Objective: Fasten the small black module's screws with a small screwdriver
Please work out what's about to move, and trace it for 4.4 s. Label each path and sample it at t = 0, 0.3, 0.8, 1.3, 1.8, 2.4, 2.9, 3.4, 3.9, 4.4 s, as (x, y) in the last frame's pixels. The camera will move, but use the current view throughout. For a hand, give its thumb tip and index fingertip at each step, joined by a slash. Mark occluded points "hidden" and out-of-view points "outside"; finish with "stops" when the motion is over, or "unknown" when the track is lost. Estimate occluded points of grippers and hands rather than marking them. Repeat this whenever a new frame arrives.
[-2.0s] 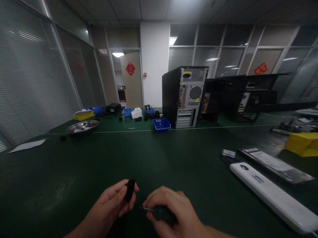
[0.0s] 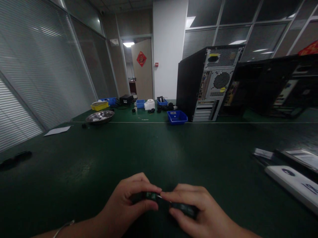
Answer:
small green-handled screwdriver: (179, 207) (179, 206) (178, 206) (179, 206) (180, 197) (177, 201) (178, 202) (178, 202) (179, 197) (180, 197)
small black module housing: (151, 196) (151, 195) (155, 186) (159, 200) (152, 185) (151, 191) (151, 192) (152, 193) (151, 186) (156, 208)
small green circuit board: (151, 196) (151, 195) (154, 185) (162, 205) (153, 185) (152, 191) (151, 192) (152, 194) (156, 203) (161, 213)
left hand: (159, 207)/(163, 192) (160, 209)/(163, 193) (151, 184)/(164, 181) (161, 205)/(164, 192) (157, 191)/(158, 181) (157, 198)/(158, 190) (159, 201)/(156, 192) (158, 203)/(157, 195) (155, 191)/(156, 190) (164, 218)/(170, 208)
right hand: (172, 211)/(158, 200) (171, 211)/(158, 199) (175, 214)/(159, 196) (175, 218)/(160, 201) (174, 201)/(168, 199) (174, 206)/(167, 204) (172, 208)/(167, 205) (171, 208)/(167, 204) (174, 201)/(168, 197) (174, 199)/(168, 196)

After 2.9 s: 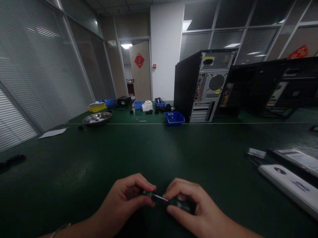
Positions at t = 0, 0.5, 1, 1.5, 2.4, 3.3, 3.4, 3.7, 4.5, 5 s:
small green-handled screwdriver: (174, 203) (174, 203) (175, 198) (176, 197) (173, 212) (173, 225) (179, 201) (188, 189) (181, 186) (180, 188)
small black module housing: (147, 193) (148, 195) (147, 188) (152, 209) (152, 208) (151, 192) (154, 189) (166, 192) (166, 195) (165, 192)
small green circuit board: (148, 194) (148, 196) (152, 205) (157, 214) hidden hidden hidden (171, 191) (169, 196) (169, 191)
left hand: (155, 203)/(153, 194) (154, 204)/(153, 196) (151, 193)/(152, 191) (159, 219)/(166, 209) (161, 229)/(163, 206) (153, 192)/(158, 186) (156, 191)/(161, 186) (169, 192)/(171, 188) (171, 202)/(174, 191) (173, 209)/(170, 186)
right hand: (168, 209)/(163, 206) (167, 209)/(163, 205) (170, 201)/(165, 198) (170, 200)/(165, 197) outside/(164, 214) (166, 233)/(163, 228) (171, 206)/(168, 204) (177, 191)/(177, 187) (175, 192)/(173, 188) (174, 193)/(171, 189)

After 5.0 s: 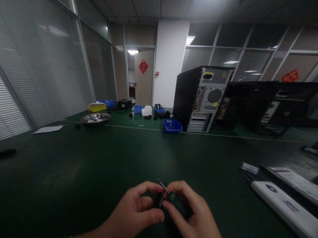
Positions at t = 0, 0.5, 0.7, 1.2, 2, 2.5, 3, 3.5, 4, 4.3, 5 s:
small green-handled screwdriver: (173, 198) (172, 201) (171, 204) (173, 200) (171, 205) (175, 198) (172, 200) (175, 197) (172, 194) (171, 197) (172, 203)
small black module housing: (158, 201) (156, 200) (156, 200) (158, 199) (159, 200) (158, 198) (158, 198) (146, 174) (149, 181) (150, 181) (150, 188)
small green circuit board: (161, 200) (161, 200) (161, 200) (160, 200) (161, 201) (160, 200) (160, 201) (146, 175) (149, 182) (149, 180) hidden
left hand: (165, 220)/(163, 195) (164, 218)/(162, 193) (165, 216)/(165, 189) (162, 201)/(166, 188) (163, 204)/(165, 194) (166, 209)/(168, 189) (165, 204)/(167, 193) (146, 172)/(147, 168) (153, 183)/(156, 177) (152, 181)/(156, 179) (154, 185)/(156, 185)
right hand: (167, 202)/(164, 198) (165, 208)/(162, 201) (165, 207)/(160, 202) (167, 204)/(163, 201) (165, 204)/(161, 205) (166, 201)/(163, 203) (162, 205)/(163, 207) (164, 198)/(162, 201) (165, 196)/(159, 187) (164, 200)/(155, 186) (165, 204)/(153, 189)

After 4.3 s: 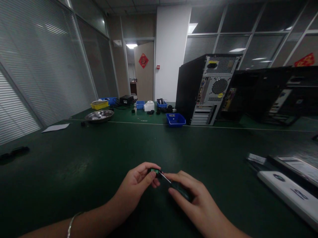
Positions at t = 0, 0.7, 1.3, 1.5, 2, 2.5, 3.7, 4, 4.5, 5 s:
small green-handled screwdriver: (176, 187) (177, 192) (178, 194) (177, 194) (178, 186) (176, 190) (177, 191) (179, 186) (179, 186) (177, 188)
small black module housing: (155, 173) (156, 179) (155, 179) (156, 180) (155, 172) (157, 173) (158, 180) (155, 179) (158, 202) (156, 199)
small green circuit board: (155, 172) hidden hidden hidden hidden hidden hidden hidden hidden (165, 204)
left hand: (158, 172)/(161, 170) (159, 176)/(161, 176) (159, 176)/(161, 176) (160, 177)/(161, 178) (158, 173)/(149, 166) (159, 175)/(160, 168) (158, 177)/(163, 177) (156, 171)/(160, 174) (169, 205)/(168, 207) (171, 214)/(161, 198)
right hand: (169, 190)/(161, 177) (171, 193)/(159, 180) (169, 195)/(158, 181) (169, 197)/(158, 184) (171, 189)/(162, 179) (170, 192)/(159, 179) (170, 192)/(160, 180) (173, 188)/(162, 176) (173, 186)/(163, 176) (174, 198)/(169, 189)

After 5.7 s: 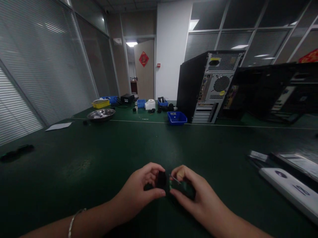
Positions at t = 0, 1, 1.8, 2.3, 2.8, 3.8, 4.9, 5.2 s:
small green-handled screwdriver: (183, 186) (186, 200) (187, 191) (181, 185) (181, 187) (182, 183) (183, 189) (182, 187)
small black module housing: (162, 180) (167, 193) (157, 169) (156, 174) (157, 174) (158, 177) (162, 177) (159, 175)
small green circuit board: (171, 184) (170, 194) (161, 181) (156, 174) (157, 175) hidden (161, 177) (158, 174)
left hand: (166, 197)/(166, 175) (177, 218)/(175, 188) (160, 169)/(163, 163) (163, 181)/(169, 171) (163, 180)/(167, 173) (166, 185)/(162, 172) (161, 180)/(170, 177) (158, 174)/(168, 173)
right hand: (175, 190)/(181, 190) (172, 200)/(182, 205) (173, 192)/(179, 194) (173, 186)/(166, 178) (173, 189)/(163, 177) (175, 184)/(165, 174) (176, 189)/(164, 179) (176, 187)/(164, 178)

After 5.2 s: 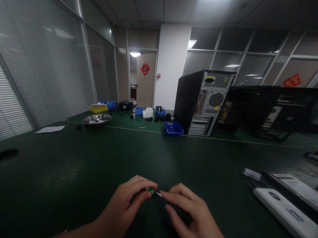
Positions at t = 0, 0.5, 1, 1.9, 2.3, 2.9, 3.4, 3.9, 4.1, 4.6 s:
small green-handled screwdriver: (175, 208) (175, 209) (177, 212) (182, 196) (181, 201) (179, 208) (184, 201) (174, 218) (171, 222) (183, 211)
small black module housing: (151, 192) (151, 194) (151, 197) (148, 189) (152, 196) (156, 221) (160, 226) (158, 221) (154, 203) (157, 201)
small green circuit board: (150, 190) (150, 194) (150, 197) (147, 187) (151, 192) (161, 226) (169, 225) (168, 214) (167, 210) (166, 201)
left hand: (151, 191)/(161, 190) (155, 200)/(163, 195) (154, 199)/(162, 196) (152, 190)/(158, 186) (157, 197)/(151, 190) outside/(161, 229) outside/(171, 219) (156, 236)/(162, 217) (151, 217)/(162, 197) (158, 215)/(163, 195)
right hand: (169, 207)/(156, 196) (168, 209)/(156, 199) (168, 212)/(156, 202) (176, 203)/(168, 182) unknown

